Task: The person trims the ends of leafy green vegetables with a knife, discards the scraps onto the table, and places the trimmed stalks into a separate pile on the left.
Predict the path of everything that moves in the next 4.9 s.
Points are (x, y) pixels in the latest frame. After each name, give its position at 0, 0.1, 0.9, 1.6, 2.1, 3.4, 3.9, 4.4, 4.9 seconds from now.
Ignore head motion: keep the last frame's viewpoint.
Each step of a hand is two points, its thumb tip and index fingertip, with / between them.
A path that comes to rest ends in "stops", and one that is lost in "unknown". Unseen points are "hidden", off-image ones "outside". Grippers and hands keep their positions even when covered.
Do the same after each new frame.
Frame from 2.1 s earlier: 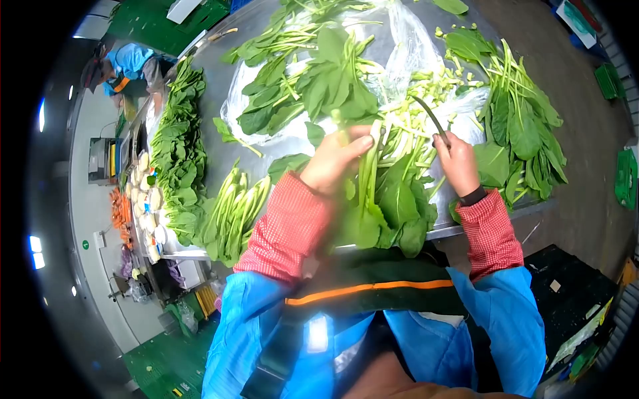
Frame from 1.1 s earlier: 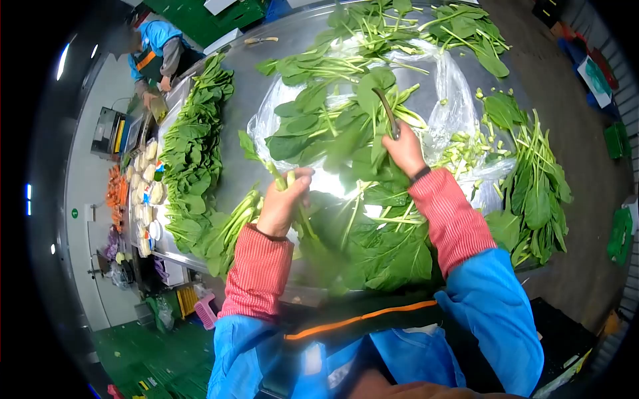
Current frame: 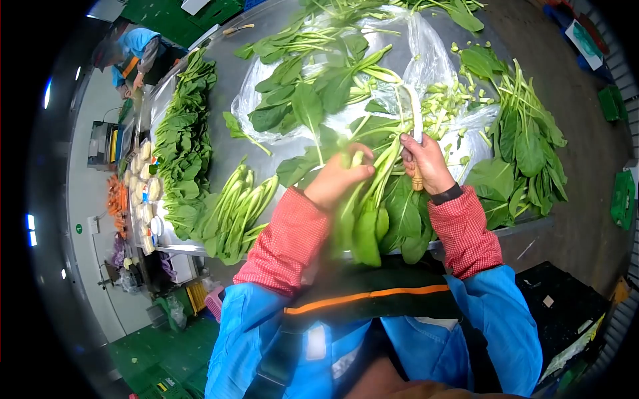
curved knife: (416, 125) (409, 121) (412, 117) (309, 176) hidden hidden (403, 75) (394, 144) (399, 141)
bunch of leafy green stalks: (347, 204) (346, 208) (337, 174) (211, 196) (223, 206) stops
long leafy green stalk: (379, 190) (372, 194) (348, 185) hidden hidden hidden hidden hidden hidden
pile of loose leaves and scraps: (404, 209) (404, 209) (404, 209) (404, 209) (354, 192) (502, 138) stops
leafy green vegetable stalk: hidden hidden hidden hidden (316, 94) (359, 64) (361, 96) (369, 174) (360, 180)
left hand: (374, 168)/(374, 154) (379, 167)/(377, 154) (312, 128)/(318, 122) (226, 186)/(206, 167) (289, 225)/(273, 208) (352, 197)/(355, 188) (358, 163)/(357, 146) (375, 160)/(379, 148) (370, 162)/(375, 150)
right hand: (403, 134)/(404, 141) (395, 144)/(399, 151) (405, 141)/(403, 143) (316, 191)/(320, 182) (316, 206)/(316, 181) (395, 86)/(404, 83) (406, 100)/(405, 85) (404, 149)/(409, 144) (407, 151)/(407, 144)

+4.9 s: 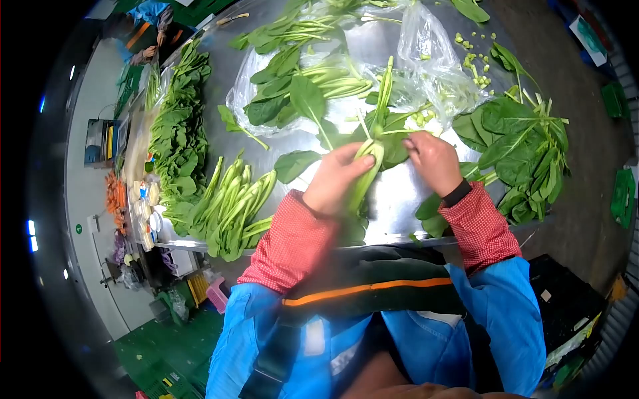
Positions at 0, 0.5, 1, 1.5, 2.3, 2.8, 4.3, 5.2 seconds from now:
curved knife: (401, 138) (416, 101) (409, 117) (398, 107) (351, 67) (358, 66) (407, 100) (351, 91)
leafy green vegetable stalk: (361, 182) (403, 183) (372, 188) (407, 185) (385, 203) (413, 203) stops
thick leafy green stalk: (315, 85) (315, 85) (315, 85) (315, 85) (306, 83) (314, 92) (381, 198) (303, 160)
dark-leaved green stalk: hidden hidden hidden hidden (266, 103) (266, 103) (266, 103) (317, 100)
left hand: (372, 162)/(377, 149) (351, 146)/(334, 124) (370, 160)/(367, 134) (350, 155)/(345, 133) (383, 211)/(378, 179) (347, 174)/(345, 156) (388, 161)/(376, 122) (318, 149)/(307, 126)
right hand: (410, 148)/(411, 142) (403, 130)/(406, 134) (396, 135)/(409, 121) (389, 139)/(401, 147) (361, 85)/(362, 76) (365, 97)/(367, 79) (396, 133)/(398, 138) (360, 110)/(367, 102)

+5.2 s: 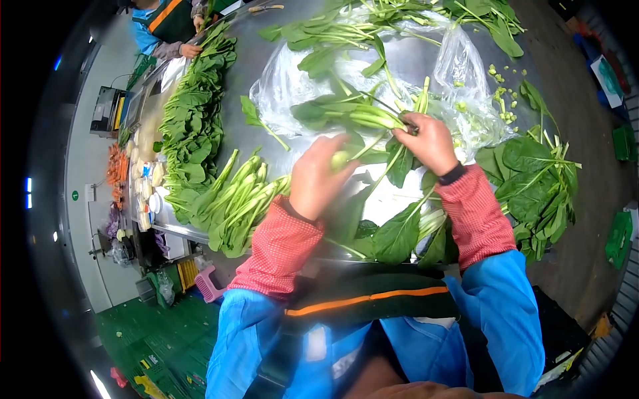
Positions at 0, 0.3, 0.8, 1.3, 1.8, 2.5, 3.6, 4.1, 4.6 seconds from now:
curved knife: (391, 111) (436, 115) (461, 145) (456, 151) (448, 143) (422, 82) hidden (401, 111) (450, 120)
thick leafy green stalk: (337, 175) (329, 168) (392, 204) (393, 206) (394, 197) (310, 194) (234, 189) (240, 200) (240, 200)
dark-leaved green stalk: (354, 113) (365, 147) (404, 199) (403, 203) (408, 192) (321, 192) (239, 195) (247, 206) (247, 206)
thin-stemmed leafy greens: (329, 38) (329, 38) (329, 38) (329, 38) (329, 38) (329, 38) (325, 43) (373, 125) (401, 166)
left hand: (354, 165)/(346, 140) (406, 161)/(407, 132) (434, 174)/(432, 149) (435, 181)/(427, 156) (435, 189)/(419, 161) (333, 157)/(342, 123) (280, 165)/(274, 147) (371, 155)/(374, 136) (411, 178)/(411, 161)
right hand: (398, 132)/(406, 124) (434, 149)/(437, 149) (470, 155)/(475, 154) (462, 161)/(467, 153) (437, 174)/(437, 157) (410, 113)/(403, 115) (357, 57)/(362, 51) (412, 127)/(420, 127) (438, 145)/(436, 149)

